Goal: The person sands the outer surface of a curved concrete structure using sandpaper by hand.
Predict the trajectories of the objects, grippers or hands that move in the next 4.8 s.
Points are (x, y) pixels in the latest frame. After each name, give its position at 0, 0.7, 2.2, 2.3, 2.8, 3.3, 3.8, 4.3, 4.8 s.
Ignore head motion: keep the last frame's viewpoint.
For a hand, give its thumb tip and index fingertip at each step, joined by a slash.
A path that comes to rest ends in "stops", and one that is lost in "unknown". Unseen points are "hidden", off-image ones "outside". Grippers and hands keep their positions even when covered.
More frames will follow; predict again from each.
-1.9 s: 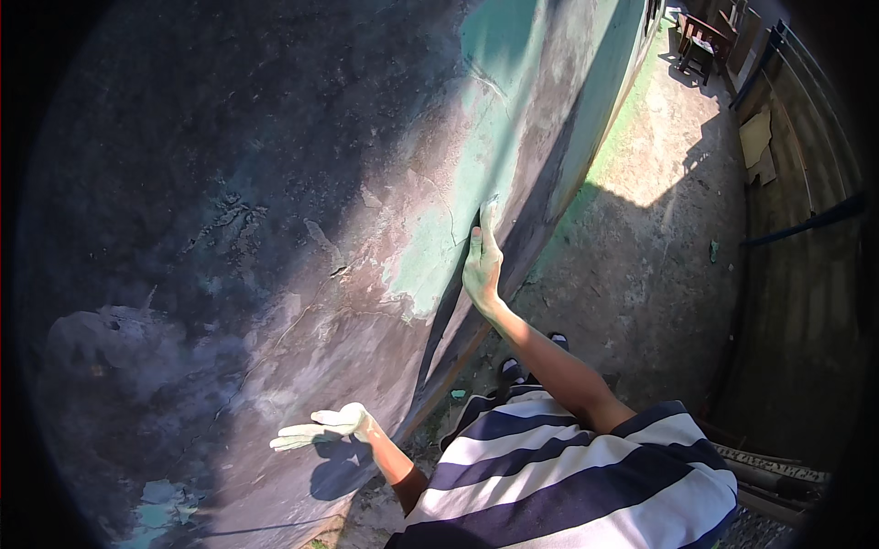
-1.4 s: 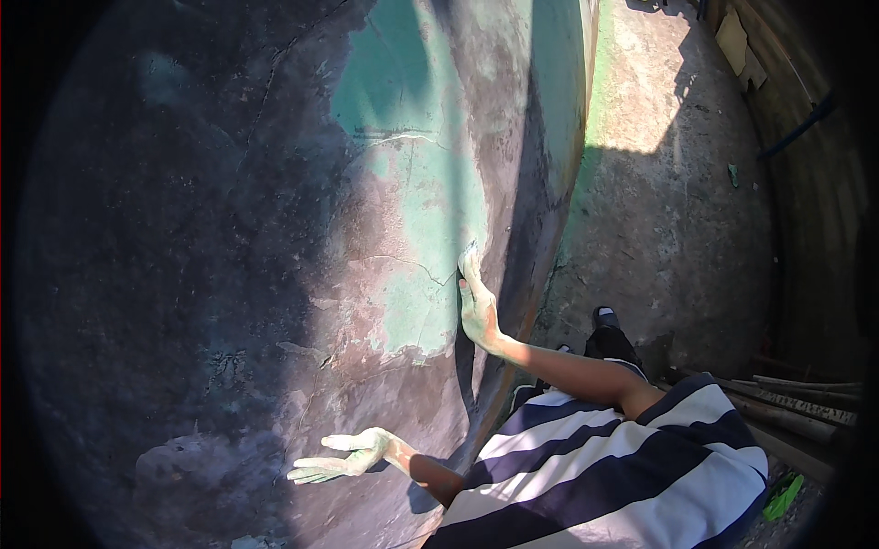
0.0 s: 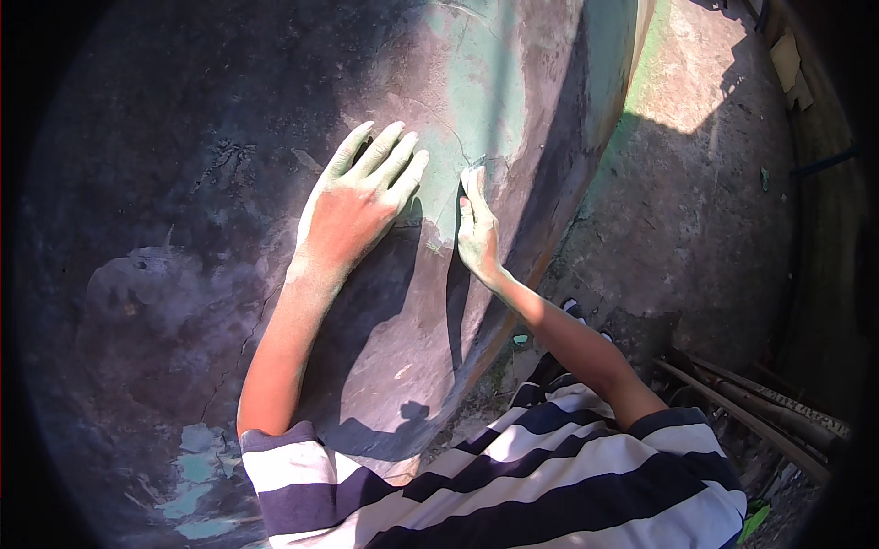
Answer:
small sandpaper sheet: (474, 178) (458, 240) (481, 232) (477, 232) (474, 225) (449, 215) (440, 225) (433, 230) (418, 225)
left hand: (407, 189)/(425, 156) (409, 170)/(434, 136) (425, 173)/(441, 132) (422, 174)/(438, 133) (419, 177)/(432, 136) (405, 175)/(415, 134) (426, 175)/(442, 132) (431, 170)/(445, 130) (428, 167)/(441, 131)
right hand: (467, 202)/(469, 173) (453, 260)/(452, 235) (466, 251)/(470, 225) (461, 249)/(471, 221) (453, 247)/(454, 219) (441, 254)/(438, 223) (433, 268)/(431, 238) (438, 267)/(430, 238) (426, 262)/(420, 231)

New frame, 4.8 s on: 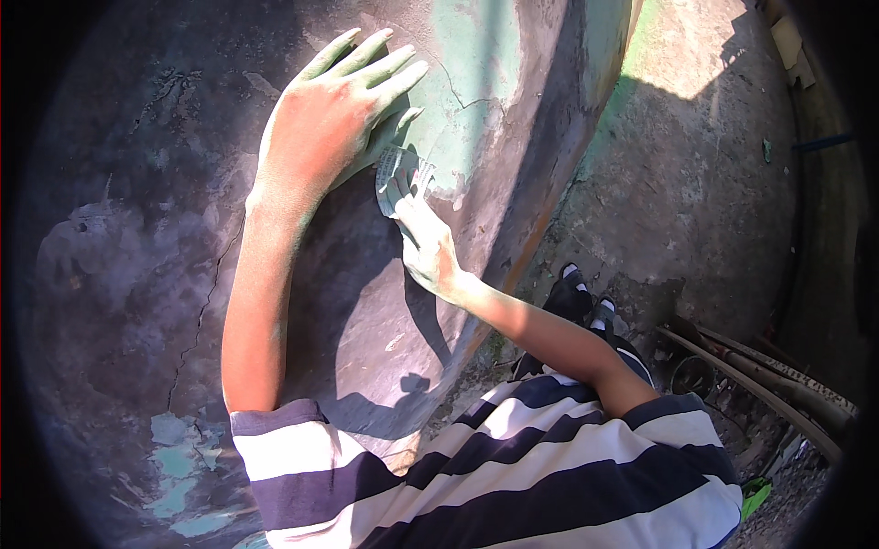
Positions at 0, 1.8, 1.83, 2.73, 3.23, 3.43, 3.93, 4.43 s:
small sandpaper sheet: (402, 178) (390, 108) (390, 103) (406, 180) (419, 172) (453, 44) (452, 76) (431, 141)
left hand: (409, 101)/(422, 61) (308, 53)/(297, 22) (310, 53)/(299, 22) (316, 56)/(308, 23) (328, 56)/(332, 5) (364, 55)/outside (346, 42)/outside (387, 34)/(397, 4)
right hand: (414, 221)/(405, 184) (347, 154)/(411, 81) (345, 145)/(414, 74) (389, 221)/(393, 174) (406, 213)/(409, 170) (426, 113)/(439, 71) (429, 123)/(439, 82) (419, 191)/(418, 146)

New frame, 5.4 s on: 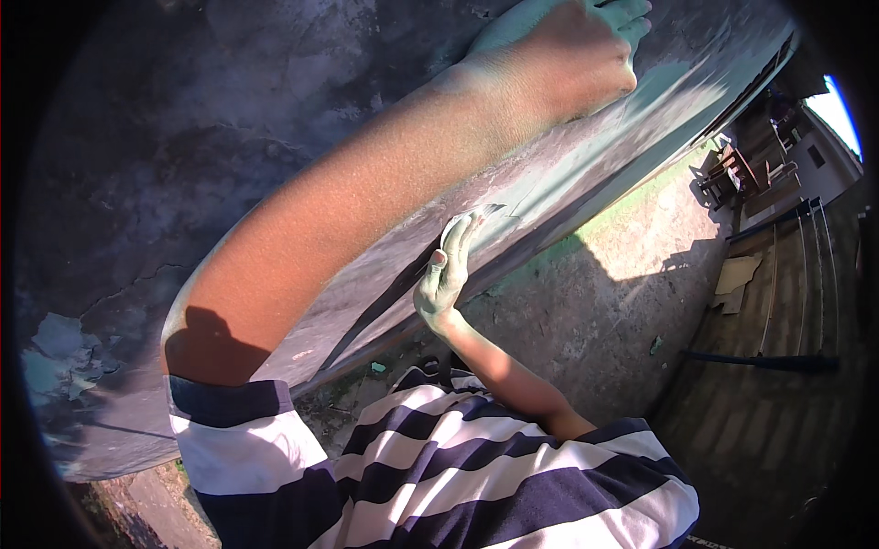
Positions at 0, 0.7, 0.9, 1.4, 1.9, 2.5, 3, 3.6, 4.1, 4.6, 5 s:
small sandpaper sheet: (474, 217) (550, 170) (556, 164) (572, 156) (564, 159) (519, 190) (559, 166) (554, 174) (578, 156) (529, 193) (547, 181)
left hand: (591, 64)/(600, 64) (593, 82)/(605, 79) (603, 56)/(616, 48) (598, 57)/(612, 53) (592, 71)/(606, 68) (593, 87)/(606, 82) (603, 64)/(618, 57) (592, 73)/(603, 69) stops
right hand: (436, 252)/(465, 211) (521, 194)/(545, 167) (521, 190)/(549, 165) (537, 184)/(557, 161) (534, 187)/(552, 163) (490, 220)/(514, 189) (535, 192)/(551, 168) (535, 195)/(550, 175) (562, 176)/(573, 157) (513, 221)/(519, 196) (533, 207)/(540, 186)

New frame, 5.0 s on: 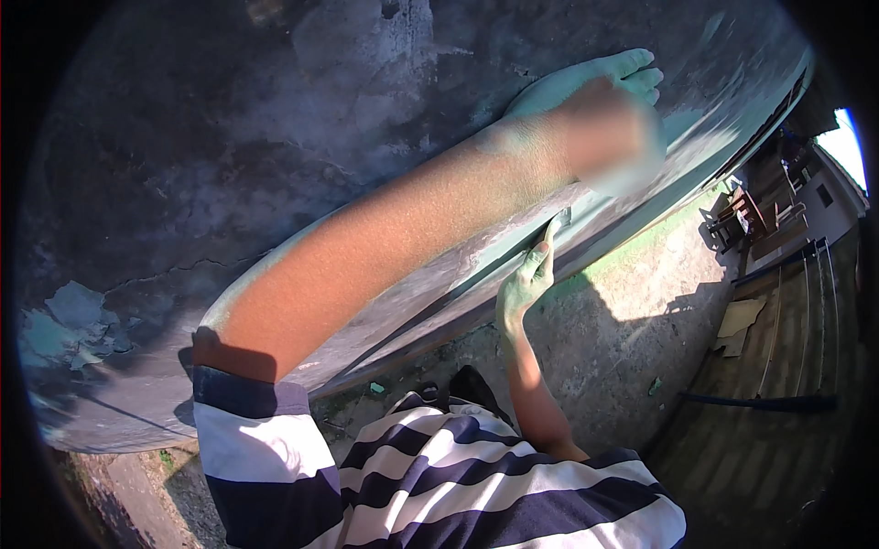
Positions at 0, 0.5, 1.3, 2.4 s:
small sandpaper sheet: (560, 220) (505, 249) (521, 241) (421, 303)
left hand: (606, 120)/(616, 118) (617, 136)/(623, 137) (594, 142)/(603, 123) (503, 174)/(527, 148)
right hand: (545, 243)/(553, 224) (485, 280)/(491, 254) (503, 268)/(512, 242) (403, 323)/(413, 301)

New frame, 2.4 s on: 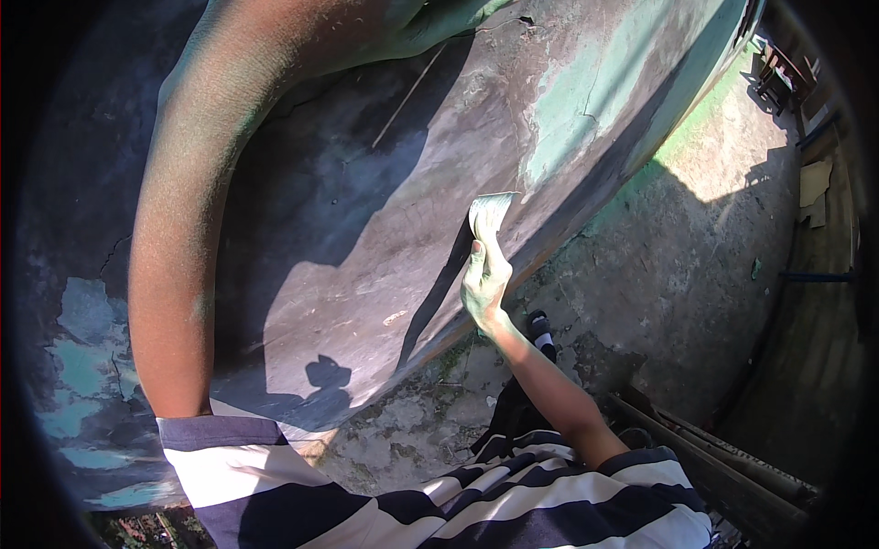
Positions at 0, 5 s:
small sandpaper sheet: (490, 210) (385, 338)
right hand: (477, 239)/(481, 212) (375, 363)/(371, 350)

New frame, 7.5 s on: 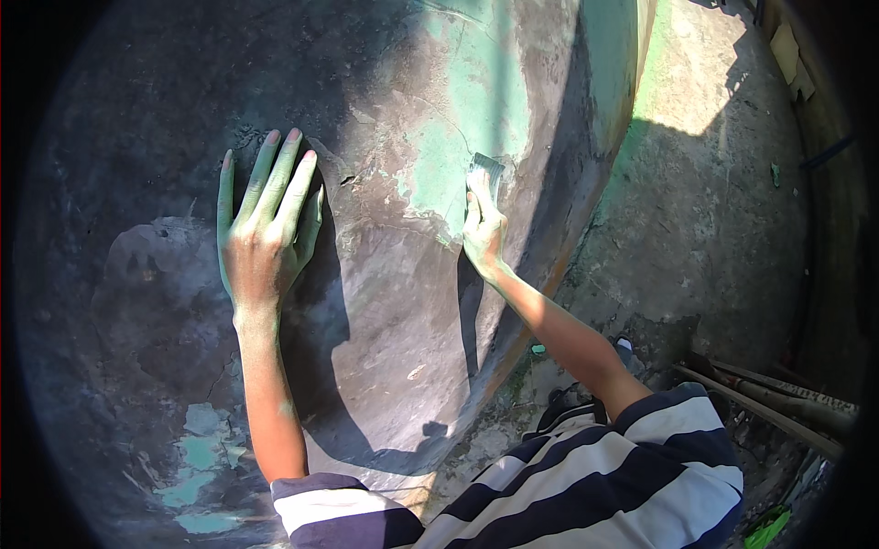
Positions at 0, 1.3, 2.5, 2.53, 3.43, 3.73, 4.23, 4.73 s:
small sandpaper sheet: (485, 174) (491, 147) (547, 32) (545, 30) outside outside outside outside
left hand: (307, 191)/(310, 148) (282, 191)/(261, 146) (455, 84)/(438, 60) (464, 76)/(447, 54) outside outside outside (451, 1)/(416, 0)
right hand: (470, 203)/(469, 182) (482, 168)/(480, 150) (565, 32)/(552, 33) (561, 30)/(549, 32) outside (531, 7)/outside (542, 17)/outside (550, 5)/outside

